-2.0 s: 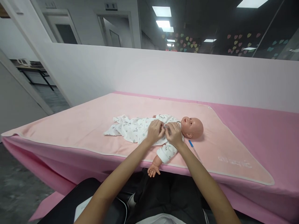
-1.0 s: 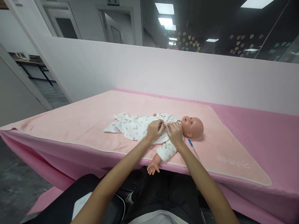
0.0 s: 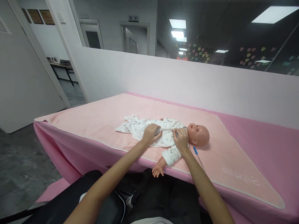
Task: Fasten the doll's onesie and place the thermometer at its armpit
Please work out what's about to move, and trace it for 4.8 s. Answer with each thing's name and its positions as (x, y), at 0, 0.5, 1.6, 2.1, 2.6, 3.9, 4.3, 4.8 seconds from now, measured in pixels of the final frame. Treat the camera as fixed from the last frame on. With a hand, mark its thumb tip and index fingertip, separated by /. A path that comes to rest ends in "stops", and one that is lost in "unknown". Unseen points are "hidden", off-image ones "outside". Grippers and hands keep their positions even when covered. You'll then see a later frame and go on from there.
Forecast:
left hand: (161, 131)/(160, 130) (161, 130)/(162, 130) (161, 129)/(162, 127) (163, 130)/(161, 129) (162, 130)/(161, 129) (162, 129)/(162, 130) (159, 128)/(162, 128) (170, 124)/(171, 124)
right hand: (174, 130)/(173, 132) (174, 130)/(173, 132) (173, 130)/(173, 132) (174, 130)/(174, 132) (174, 130)/(174, 132) (174, 130)/(174, 132) (175, 130)/(174, 131) (180, 131)/(177, 126)

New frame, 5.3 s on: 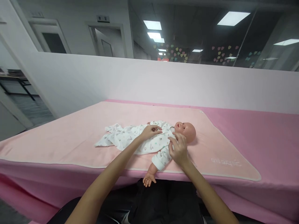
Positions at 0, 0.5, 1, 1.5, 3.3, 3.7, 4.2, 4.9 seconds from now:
left hand: (162, 131)/(161, 131) (161, 131)/(161, 132) (161, 133)/(161, 132) (158, 126)/(157, 130) (161, 121)/(164, 118) (141, 126)/(142, 127) (148, 133)/(143, 135) (159, 123)/(155, 127)
right hand: (173, 143)/(168, 139) (192, 164)/(191, 160) (192, 165)/(192, 160) (191, 166)/(191, 160) (166, 118)/(165, 120) (173, 127)/(172, 130) (176, 130)/(174, 130) (191, 126)/(184, 127)

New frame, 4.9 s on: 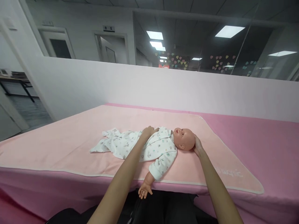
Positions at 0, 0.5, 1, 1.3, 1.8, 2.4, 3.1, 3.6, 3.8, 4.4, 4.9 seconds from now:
right hand: (190, 132)/(184, 132) (195, 130)/(192, 131) (195, 130)/(191, 130) (193, 130)/(190, 130) (193, 130)/(191, 128) (193, 130)/(190, 130) (193, 129)/(189, 130) (194, 128)/(190, 130) (192, 129)/(189, 131) (194, 128)/(191, 129) (194, 129)/(190, 129)

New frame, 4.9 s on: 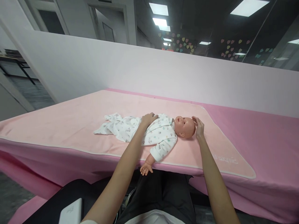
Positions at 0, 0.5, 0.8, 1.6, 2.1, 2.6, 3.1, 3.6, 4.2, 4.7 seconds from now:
thermometer with blue end: hidden hidden hidden (172, 113) (177, 104) (192, 138) (193, 150) stops
left hand: (158, 116)/(155, 117) (171, 125)/(172, 118) (167, 115)/(164, 120) (165, 115)/(164, 116) (165, 115)/(164, 116) (166, 116)/(165, 115) (166, 116)/(166, 115) (167, 117)/(167, 116) (167, 120)/(168, 120) (167, 124)/(169, 121)
right hand: (195, 118)/(192, 118) (192, 119)/(188, 120) (194, 119)/(193, 117) (178, 110)/(178, 115) (194, 107)/(190, 107) (203, 144)/(200, 142) (195, 154)/(197, 149) (166, 125)/(164, 119) (168, 122)/(165, 118) (168, 122)/(168, 117)

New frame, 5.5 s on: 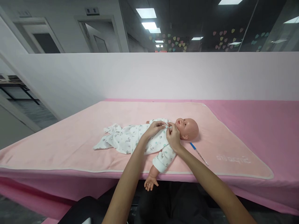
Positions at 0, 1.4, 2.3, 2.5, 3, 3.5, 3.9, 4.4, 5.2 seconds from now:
left hand: (166, 126)/(168, 125) (157, 132)/(159, 125) (155, 131)/(158, 129) (156, 130)/(158, 129) (157, 132)/(158, 130) (157, 133)/(156, 132) (157, 133)/(156, 132) (157, 134)/(156, 132) (156, 133)/(154, 128)
right hand: (169, 128)/(167, 124) (158, 132)/(156, 133) stops

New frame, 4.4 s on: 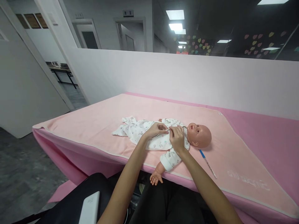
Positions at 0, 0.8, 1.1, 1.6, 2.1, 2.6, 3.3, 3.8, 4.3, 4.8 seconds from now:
left hand: (169, 133)/(168, 131) (168, 132)/(167, 127) (168, 131)/(168, 127) (168, 132)/(170, 126) (151, 131)/(155, 128) (149, 131)/(155, 127) (158, 134)/(159, 129) stops
right hand: (172, 130)/(168, 130) (171, 129)/(169, 130) (169, 130)/(168, 130) (168, 130)/(168, 129) (163, 133)/(161, 133) stops

